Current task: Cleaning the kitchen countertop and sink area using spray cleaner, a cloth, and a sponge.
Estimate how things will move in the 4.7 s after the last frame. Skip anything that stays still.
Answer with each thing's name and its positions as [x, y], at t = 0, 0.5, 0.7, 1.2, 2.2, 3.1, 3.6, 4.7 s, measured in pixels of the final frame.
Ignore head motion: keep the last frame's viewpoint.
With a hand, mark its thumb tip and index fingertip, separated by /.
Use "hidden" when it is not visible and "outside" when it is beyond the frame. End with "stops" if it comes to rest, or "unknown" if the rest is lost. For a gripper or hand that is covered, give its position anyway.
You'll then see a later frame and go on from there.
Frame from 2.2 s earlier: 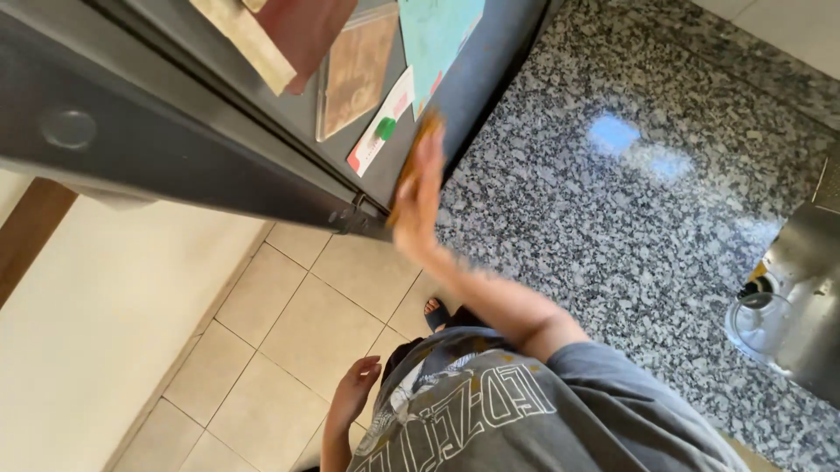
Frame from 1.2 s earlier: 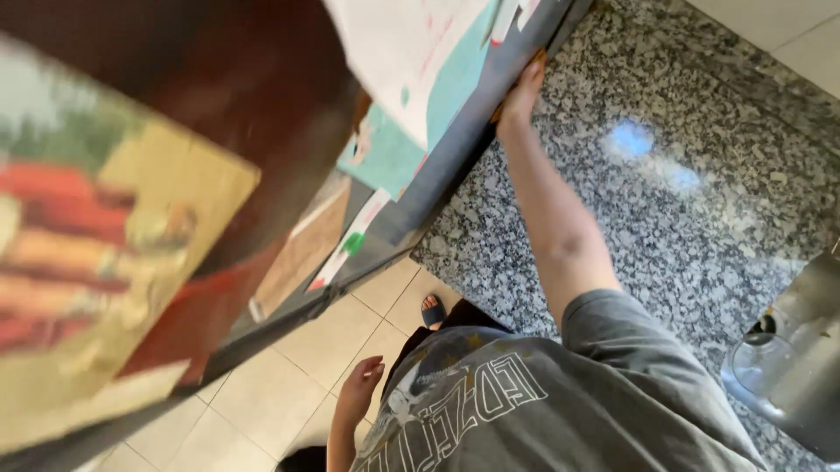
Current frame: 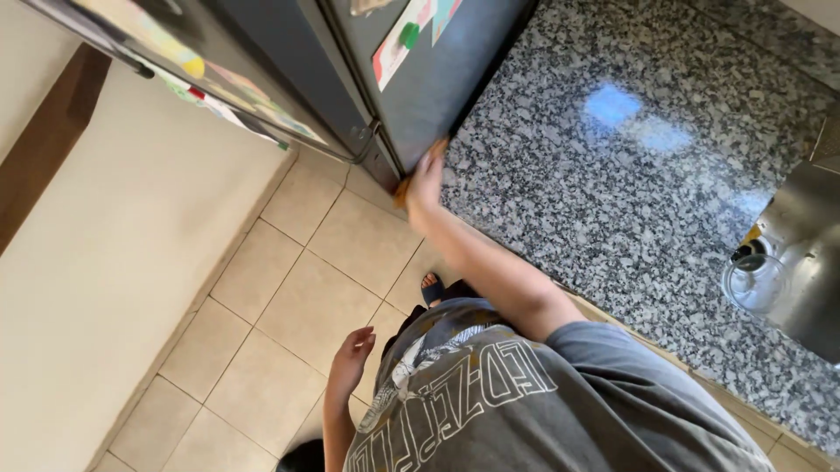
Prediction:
orange cloth: [415, 181] [501, 216] [492, 195] [646, 264] [723, 145] [793, 385] [822, 371] outside
left hand: [372, 333]/[372, 327] [397, 321]/[397, 315] [423, 315]/[421, 310] [544, 276]/[530, 276] [628, 269]/[620, 273] [785, 338]/[780, 338] outside outside
right hand: [429, 154]/[435, 147] [480, 224]/[485, 192] [485, 186]/[490, 155] [676, 245]/[687, 218] [790, 109]/[816, 98] outside outside outside

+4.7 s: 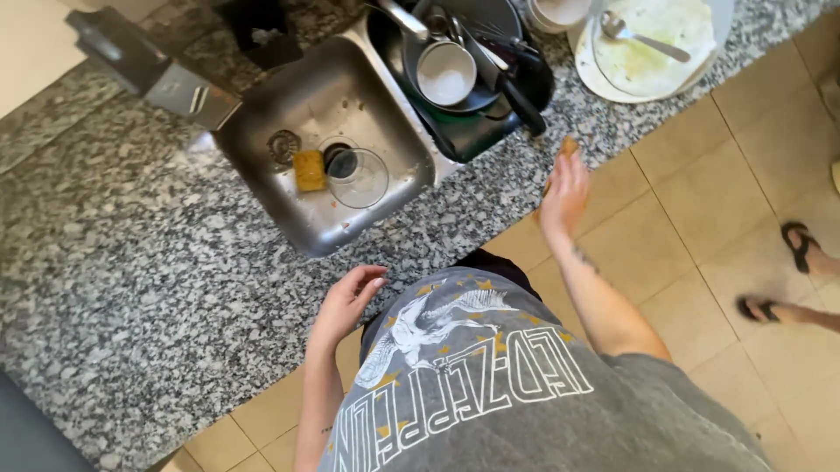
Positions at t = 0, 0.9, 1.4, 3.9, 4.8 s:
orange cloth: [563, 160] [360, 187] stops
left hand: [383, 282]/[388, 270] [353, 365]/[363, 379] [357, 369]/[375, 348] outside [74, 371]/[59, 345]
right hand: [555, 171]/[559, 156] [457, 206]/[446, 200] [389, 251]/[378, 260] unknown

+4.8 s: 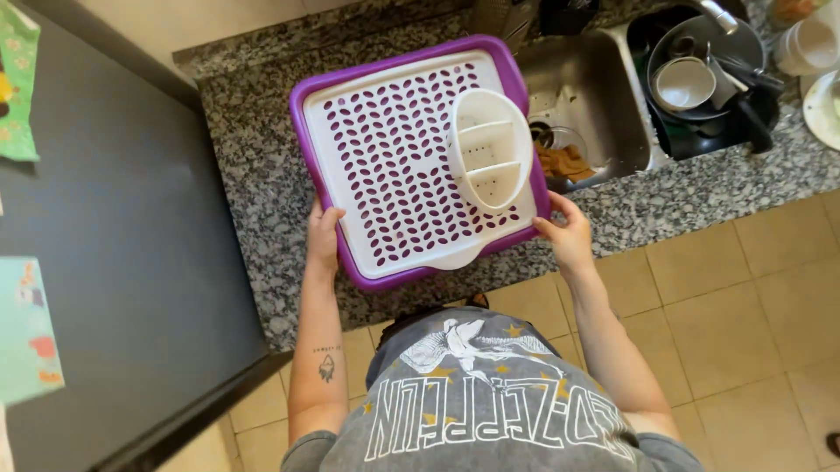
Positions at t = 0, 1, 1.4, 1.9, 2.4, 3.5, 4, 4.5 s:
purple and white dish rack: [413, 164] [369, 130] [395, 116] [369, 116] stops
white cutlery holder: [490, 149] [490, 149] [490, 149] [412, 103] [325, 80] [320, 98] stops
left hand: [345, 210]/[337, 186] [364, 167]/[349, 151] [425, 206]/[423, 183] [404, 103]/[376, 79] [302, 98]/[283, 62] [499, 257]/[513, 262] unknown
right hand: [531, 216]/[545, 190] [676, 239]/[698, 235] outside outside [738, 350]/[763, 342] outside outside [837, 432]/outside

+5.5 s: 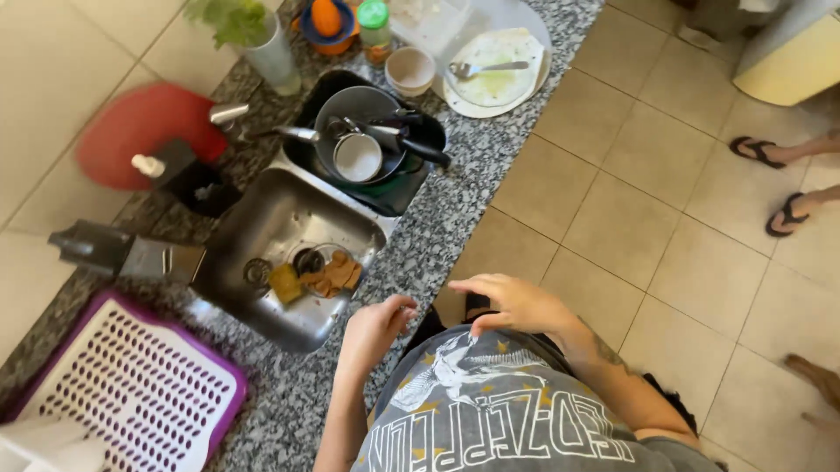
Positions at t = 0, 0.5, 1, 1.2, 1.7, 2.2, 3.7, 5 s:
orange cloth: [333, 275] [333, 275] [333, 275] [333, 275] [333, 275] [333, 275] [300, 306] [252, 298]
clear glass jug: [325, 266] [325, 266] [325, 266] [325, 266] [325, 266] [325, 266] [325, 266] [344, 271]
left hand: [414, 313]/[414, 315] [406, 270]/[417, 297] [486, 272]/[477, 278] [489, 261]/[486, 256] [536, 308]/[538, 240] [498, 318]/[496, 256] [298, 296]/[288, 302] [307, 278]/[300, 269]
right hand: [484, 323]/[462, 295] [540, 234]/[477, 249] [478, 276]/[475, 271] [542, 253]/[471, 264] [538, 203]/[456, 223] [469, 205]/[416, 216] [288, 187]/[279, 179] [361, 250]/[361, 247]

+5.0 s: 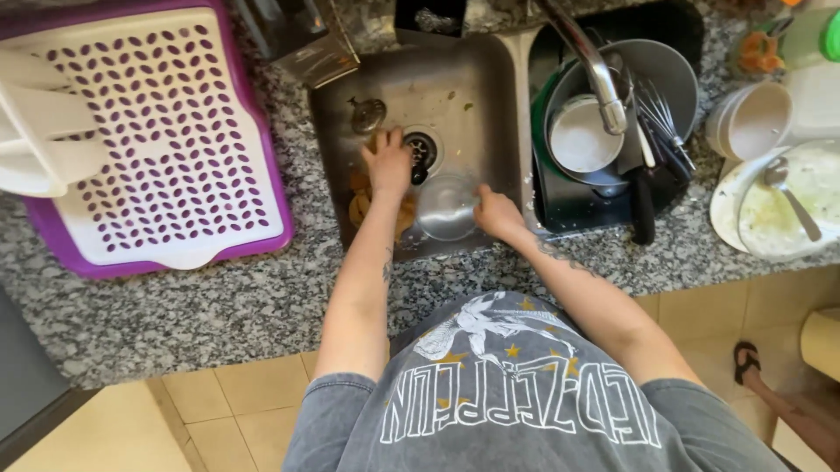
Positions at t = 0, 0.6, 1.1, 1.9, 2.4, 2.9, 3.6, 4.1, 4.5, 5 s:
orange cloth: [375, 210] [375, 210] [375, 210] [375, 210] [375, 210] [375, 210] [393, 235] [395, 233] [403, 238] [456, 162]
yellow sponge: [381, 142] [361, 191] [381, 187] stops
metal sink strainer: [367, 114] [367, 114] [393, 130] [423, 154] stops
chrome faucet spout: [587, 63] [587, 63] [587, 63] [587, 63] [587, 63] [565, 54] [483, 72] stops
left hand: [407, 171]/[409, 156] [407, 186]/[407, 183] [377, 125]/[383, 115] [406, 148]/[408, 143] [416, 165]/[405, 160] [413, 191]/[419, 188] [402, 243]/[398, 232] [421, 251]/[397, 226] [414, 242]/[399, 217] [464, 132]/[447, 108]
right hand: [479, 207]/[479, 197] [483, 204]/[484, 196] [492, 207]/[490, 190] [493, 207]/[490, 191] [486, 211]/[487, 183] [548, 129]/[594, 101] outside [519, 10]/outside [527, 227]/[550, 201] [509, 324]/[513, 309]

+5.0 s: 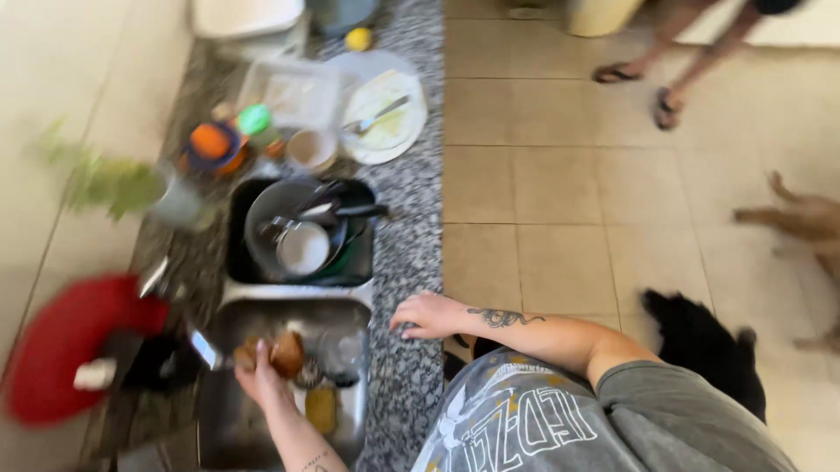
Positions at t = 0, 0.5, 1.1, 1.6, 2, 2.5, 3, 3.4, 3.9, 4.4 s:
orange cloth: [272, 354] [281, 341] [242, 391] [250, 361] [266, 357] [279, 340] [272, 357] [299, 378] [278, 342] [287, 368]
left hand: [258, 342]/[242, 350] [243, 354]/[245, 348] [226, 388]/[246, 372] [232, 358]/[243, 353] [238, 350]/[237, 342] [267, 364]/[260, 356] [255, 367]/[254, 363] [268, 354]/[256, 356] [306, 360]/[281, 353] [268, 382]/[259, 388]
right hand: [403, 334]/[393, 327] [427, 302]/[421, 298] [214, 376]/[227, 378] [233, 341]/[235, 333] [266, 353]/[260, 342] [235, 320]/[243, 329] [254, 341]/[249, 336] [272, 370]/[254, 357] [247, 316]/[229, 311] [268, 329]/[279, 350]

